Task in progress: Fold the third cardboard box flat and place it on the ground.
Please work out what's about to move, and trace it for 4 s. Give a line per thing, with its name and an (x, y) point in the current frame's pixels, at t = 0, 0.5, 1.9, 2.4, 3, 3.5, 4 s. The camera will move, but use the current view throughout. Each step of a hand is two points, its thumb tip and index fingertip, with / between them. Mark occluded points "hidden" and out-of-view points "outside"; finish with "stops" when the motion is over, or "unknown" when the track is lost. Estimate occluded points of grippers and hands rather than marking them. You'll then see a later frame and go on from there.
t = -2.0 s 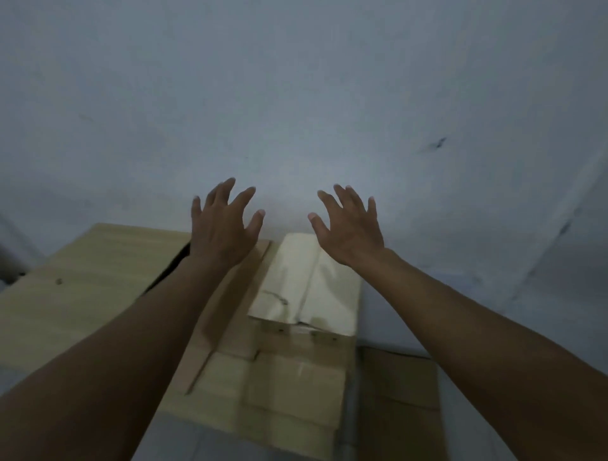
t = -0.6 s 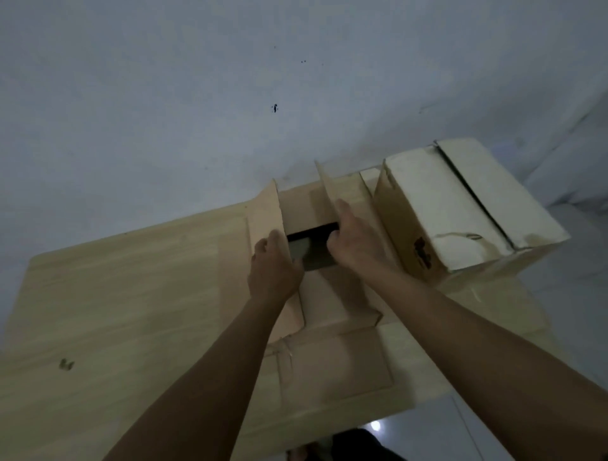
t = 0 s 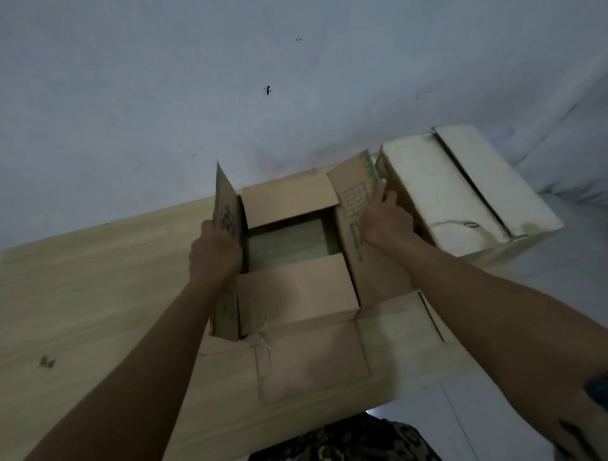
brown cardboard box with green print: (296, 266) (275, 271) (258, 283) (269, 282) (275, 280) (278, 272) (278, 280)
left hand: (228, 232)/(217, 231) (209, 258)/(168, 241) (225, 184)/(226, 180) (250, 201)/(241, 166) (256, 201)/(249, 202) (366, 236)/(334, 225) (345, 222)/(344, 228)
right hand: (365, 217)/(386, 179) (316, 239)/(332, 246) (255, 319)/(285, 317) (245, 339)/(284, 352) (271, 315)/(291, 338) (394, 279)/(421, 272) (355, 285)/(351, 279)

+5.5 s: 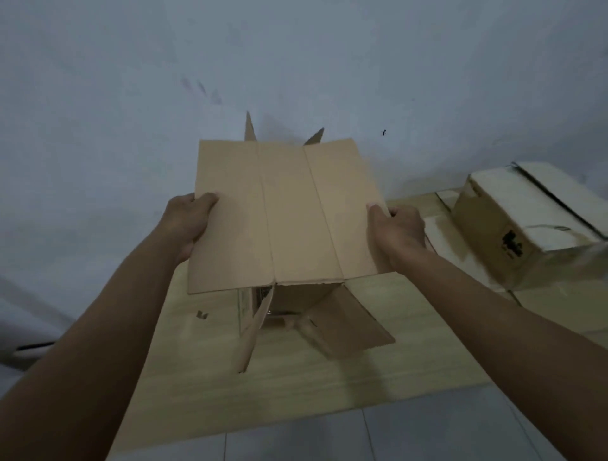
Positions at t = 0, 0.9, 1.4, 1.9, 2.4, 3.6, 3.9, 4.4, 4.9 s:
brown cardboard box with green print: (293, 238) (250, 340) (246, 352) (253, 344) (259, 326) (555, 291) outside outside outside
left hand: (217, 192)/(220, 196) (198, 365)/(197, 377) (189, 366)/(180, 369) (215, 358)/(191, 362) (222, 284)/(194, 317) (484, 192)/(452, 207) outside/(594, 191) outside outside
right hand: (372, 201)/(376, 219) (336, 344)/(351, 357) (296, 384)/(332, 387) (318, 364)/(331, 364) (303, 276)/(328, 295) outside outside outside outside

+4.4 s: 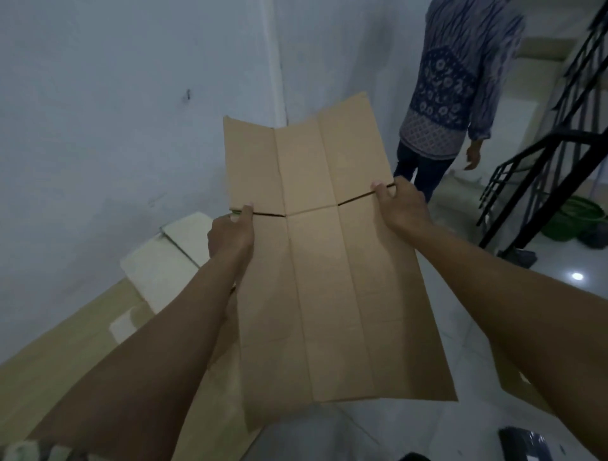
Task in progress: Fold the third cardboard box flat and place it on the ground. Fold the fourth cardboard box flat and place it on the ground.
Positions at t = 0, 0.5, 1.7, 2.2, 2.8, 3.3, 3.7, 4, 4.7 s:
brown cardboard box with green print: (318, 259) (368, 218) (331, 311) (313, 315) (310, 316) (317, 311) stops
left hand: (247, 202)/(244, 222) (308, 204)/(303, 220) (302, 314)/(307, 322) (280, 317)/(279, 328) (289, 315)/(278, 315) (290, 268)/(279, 272) (266, 195)/(246, 195) (228, 184)/(203, 184) (184, 281)/(162, 281)
right hand: (378, 180)/(383, 192) (381, 169)/(382, 175) (329, 282)/(334, 284) (311, 286)/(315, 287) (307, 298)/(304, 290) (306, 254)/(300, 250) (287, 182)/(278, 174) (264, 164)/(251, 152) (201, 256)/(199, 241)

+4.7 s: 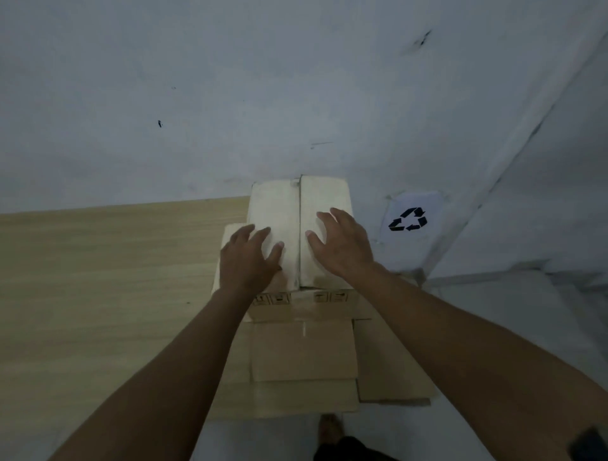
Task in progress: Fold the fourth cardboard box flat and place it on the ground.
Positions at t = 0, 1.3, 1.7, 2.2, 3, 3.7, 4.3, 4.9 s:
PICO cardboard box with white flaps: (299, 257) (296, 247) (295, 250) (297, 245) (283, 249) (287, 258) (290, 250) (314, 248)
left hand: (279, 244)/(266, 229) (228, 212)/(206, 176) (261, 220)/(231, 235) (274, 228)/(271, 198) (280, 166)/(290, 135) (289, 191)/(283, 188) (271, 194)/(262, 182) (412, 181)/(368, 197)
right hand: (310, 231)/(321, 212) (347, 223)/(365, 234) (351, 232)/(353, 240) (314, 228)/(319, 228) (264, 284)/(302, 279) (283, 268)/(296, 297) (338, 233)/(349, 233) (404, 230)/(401, 225)

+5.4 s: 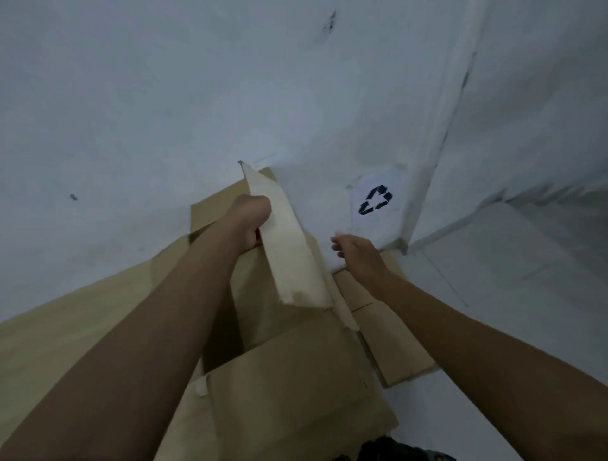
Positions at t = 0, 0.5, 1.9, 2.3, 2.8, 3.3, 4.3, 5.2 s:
PICO cardboard box with white flaps: (275, 304) (202, 307) (185, 447) (204, 413) (205, 398) (203, 399) (205, 384) (460, 272)
left hand: (266, 212)/(275, 210) (84, 266)/(91, 267) outside (140, 455)/outside (139, 376)/(113, 400) (130, 364)/(119, 367) (128, 341)/(113, 339) (384, 207)/(358, 204)
right hand: (337, 232)/(329, 247) (278, 267)/(307, 278) (268, 416)/(301, 399) (282, 403)/(313, 381) (246, 324)/(281, 316) (240, 326)/(281, 308) (261, 291)/(278, 295) (557, 185)/(566, 190)

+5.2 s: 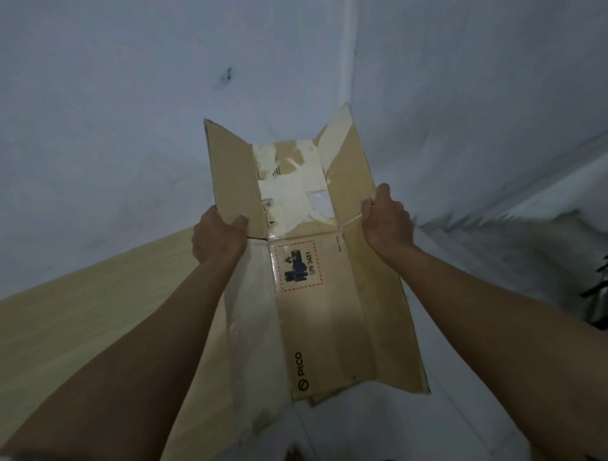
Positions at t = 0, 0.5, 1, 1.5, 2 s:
PICO cardboard box with white flaps: (309, 266) (366, 277) (347, 312) (325, 335) (322, 340)
left hand: (245, 214)/(229, 214) (312, 248)/(294, 253) (312, 298)/(299, 302) (291, 325)/(280, 326) (290, 330)/(269, 330)
right hand: (368, 198)/(378, 202) (398, 220)/(403, 223) (364, 272)/(368, 271) (338, 299)/(342, 300) (337, 305)/(342, 298)

